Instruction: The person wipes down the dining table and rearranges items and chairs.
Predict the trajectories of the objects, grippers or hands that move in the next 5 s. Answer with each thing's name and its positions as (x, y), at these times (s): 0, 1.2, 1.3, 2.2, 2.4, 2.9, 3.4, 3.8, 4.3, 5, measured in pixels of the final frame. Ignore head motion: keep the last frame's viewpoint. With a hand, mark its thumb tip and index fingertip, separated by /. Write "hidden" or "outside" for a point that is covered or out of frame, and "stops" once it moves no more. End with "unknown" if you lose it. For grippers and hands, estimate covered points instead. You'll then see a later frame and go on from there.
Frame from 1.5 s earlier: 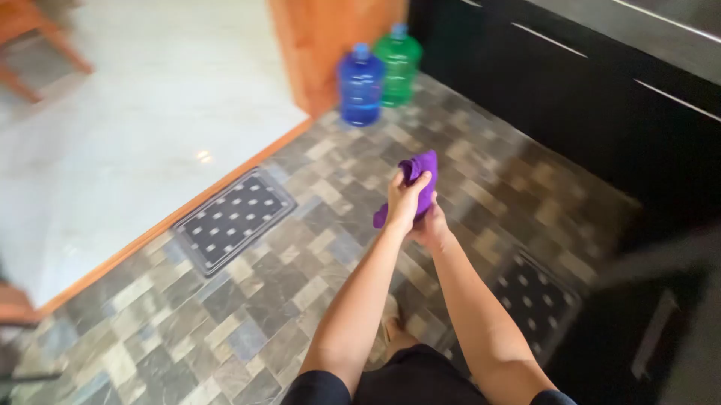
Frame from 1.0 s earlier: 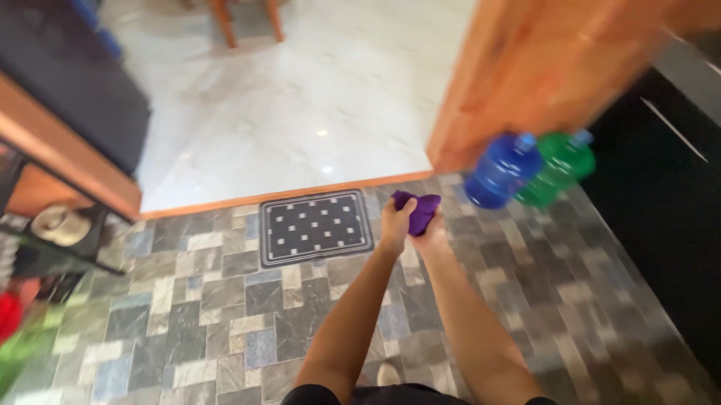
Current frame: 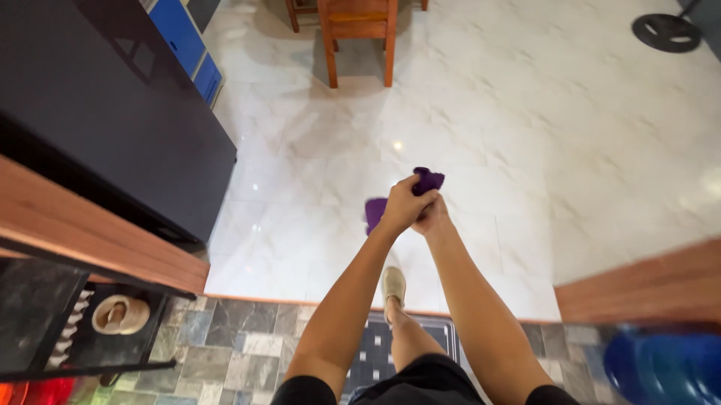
purple cloth: (412, 194) outside outside outside outside outside outside outside outside outside
left hand: (435, 187)/(424, 186) outside outside outside outside outside outside outside outside outside
right hand: (423, 181)/(401, 182) outside outside outside outside outside outside outside outside outside

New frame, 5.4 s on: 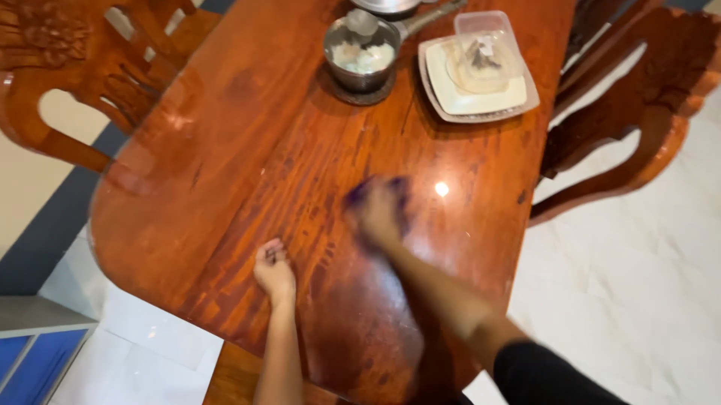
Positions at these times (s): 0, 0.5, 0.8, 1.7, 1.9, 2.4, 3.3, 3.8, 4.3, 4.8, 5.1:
purple cloth: (379, 205) (486, 187) (407, 246) (393, 245) (393, 245) (393, 245) (431, 205) (454, 104) (430, 86) (401, 102) (407, 115)
stack of square plates with clear plastic tub: (479, 74) (479, 74) (479, 74) (460, 104) (444, 124) (313, 196) (299, 206) (291, 219) stops
saucepan of rice with glass lid: (362, 52) (362, 52) (362, 52) (362, 52) (362, 52) (362, 52) (362, 52) (362, 52) (362, 52) (353, 61) (364, 90)
left hand: (279, 247)/(279, 241) (330, 206)/(329, 199) (400, 130)/(395, 130) (416, 113)/(412, 112) (399, 135)/(397, 134) (272, 215)/(271, 212) (315, 203)/(304, 196) (320, 214)/(311, 207) (374, 113)/(372, 110) (294, 100)/(309, 102) (321, 129)/(327, 136)
right hand: (356, 214)/(369, 190) (464, 170)/(479, 143) (419, 206)/(418, 189) (504, 89)/(492, 94) (493, 111)/(480, 115) (365, 171)/(356, 175) (423, 206)/(418, 182) (439, 95)/(444, 76) (420, 74)/(415, 56) (385, 77)/(381, 72) (394, 101)/(387, 96)

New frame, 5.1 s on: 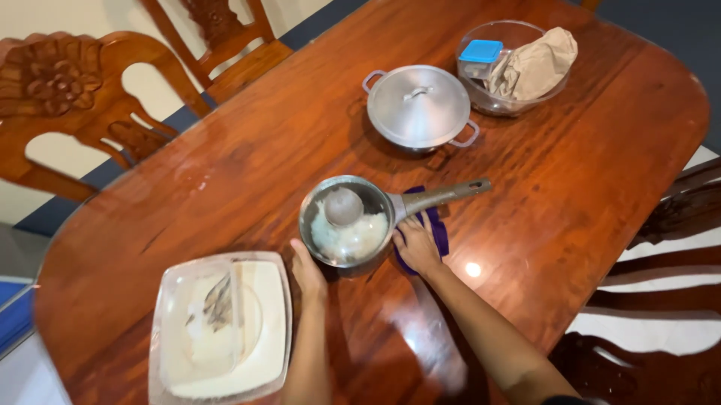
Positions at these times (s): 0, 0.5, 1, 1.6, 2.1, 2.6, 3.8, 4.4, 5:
purple cloth: (424, 230) (456, 307) (486, 325) (437, 282) (427, 251) (401, 228) (313, 186) (414, 226) (529, 217)
saucepan of rice with glass lid: (347, 223) (373, 317) (381, 327) (379, 332) (364, 370) stops
left hand: (293, 238)/(310, 236) (325, 341)/(332, 330) (319, 349)/(320, 331) (334, 301)/(343, 297) (328, 294)/(330, 277) (417, 243)/(403, 203) (343, 189)/(323, 163) (392, 176)/(405, 186) (355, 262)/(354, 256)
right hand: (394, 230)/(391, 219) (409, 317)/(414, 292) (458, 323)/(461, 303) (404, 317)/(406, 287) (409, 263)/(407, 241) (482, 192)/(475, 185) (528, 215)/(524, 205) (419, 237)/(434, 214) (505, 209)/(527, 196)

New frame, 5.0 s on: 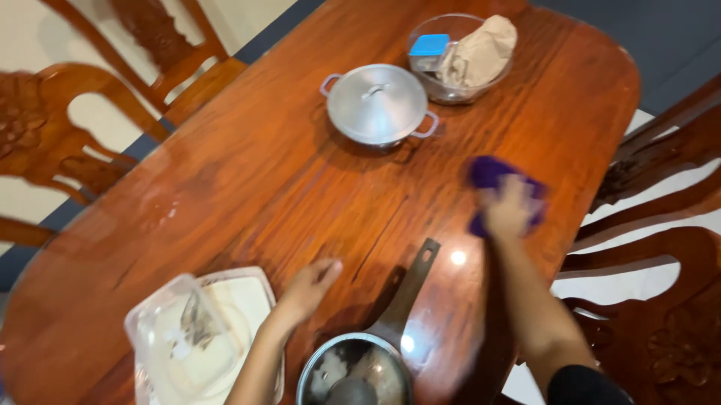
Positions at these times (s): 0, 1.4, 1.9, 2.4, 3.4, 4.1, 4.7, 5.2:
purple cloth: (507, 196) (487, 223) (408, 259) (364, 207) (302, 384) (521, 214) (455, 368) outside
stack of square plates with clear plastic tub: (203, 343) (203, 343) (203, 343) (203, 343) (186, 364) (342, 280) (362, 256) (362, 256)
saucepan of rice with glass lid: (355, 377) hidden (340, 240) (301, 173) (288, 174) stops
right hand: (483, 191)/(503, 175) (462, 223)/(479, 204) (381, 262)/(383, 241) (342, 206)/(345, 183) (278, 399)/(271, 372) (491, 213)/(503, 190) (423, 367)/(433, 339) outside/(402, 382)

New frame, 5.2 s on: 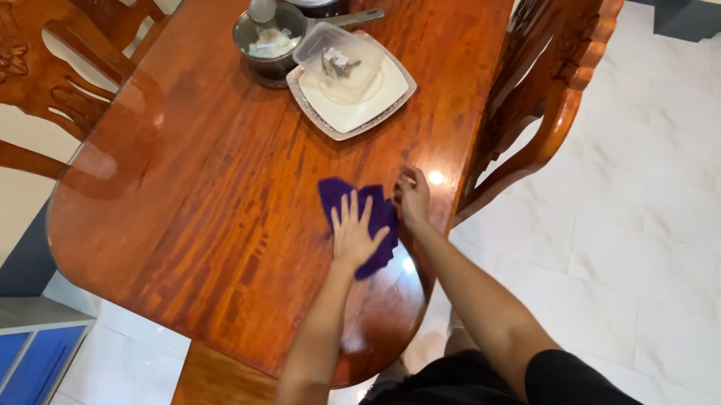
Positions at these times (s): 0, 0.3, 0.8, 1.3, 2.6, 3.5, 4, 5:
purple cloth: (359, 223) (383, 229) (445, 132) (459, 46) outside outside outside outside
left hand: (386, 226)/(366, 197) (407, 223)/(374, 205) (458, 132)/(436, 114) (472, 50)/(449, 30) outside outside (396, 2)/(388, 18) outside
right hand: (401, 184)/(401, 169) (395, 156)/(393, 147) (452, 31)/(448, 16) outside outside outside outside outside

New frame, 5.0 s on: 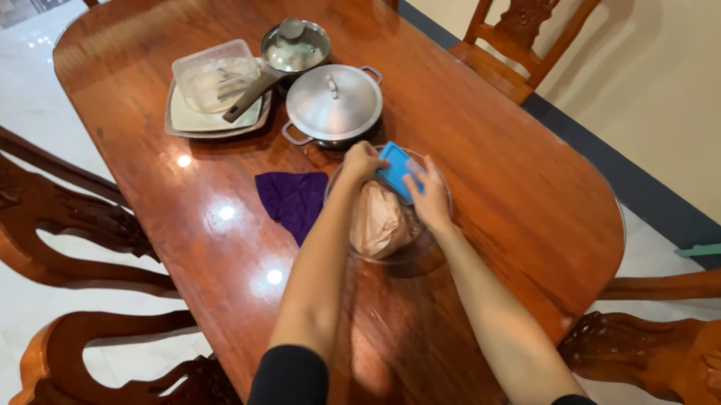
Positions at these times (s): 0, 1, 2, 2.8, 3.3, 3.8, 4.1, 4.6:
purple cloth: (293, 202) (293, 202) (293, 202) (278, 193) (341, 188) (422, 164) stops
two-handled pot with silver lid: (333, 102) (333, 102) (333, 102) (333, 102) (333, 102) (332, 106) (320, 117) (249, 149)
clear bowl holding brown paper bag: (389, 207) (395, 203) (334, 236) (228, 285) stops
small container with blue lid: (398, 171) (413, 167) (359, 222) (255, 251) stops
left hand: (387, 167)/(372, 157) (345, 122)/(341, 124) (258, 224)/(289, 233) (129, 261)/(146, 264) (284, 129)/(261, 121) (302, 142)/(306, 141) (290, 155)/(290, 147) (220, 200)/(221, 187)
right hand: (406, 176)/(413, 160) (441, 157)/(440, 160) (381, 194)/(369, 204) (259, 204)/(254, 184) (323, 195)/(322, 174) (374, 150)/(386, 130) (353, 159)/(363, 135) (353, 169)/(359, 149)

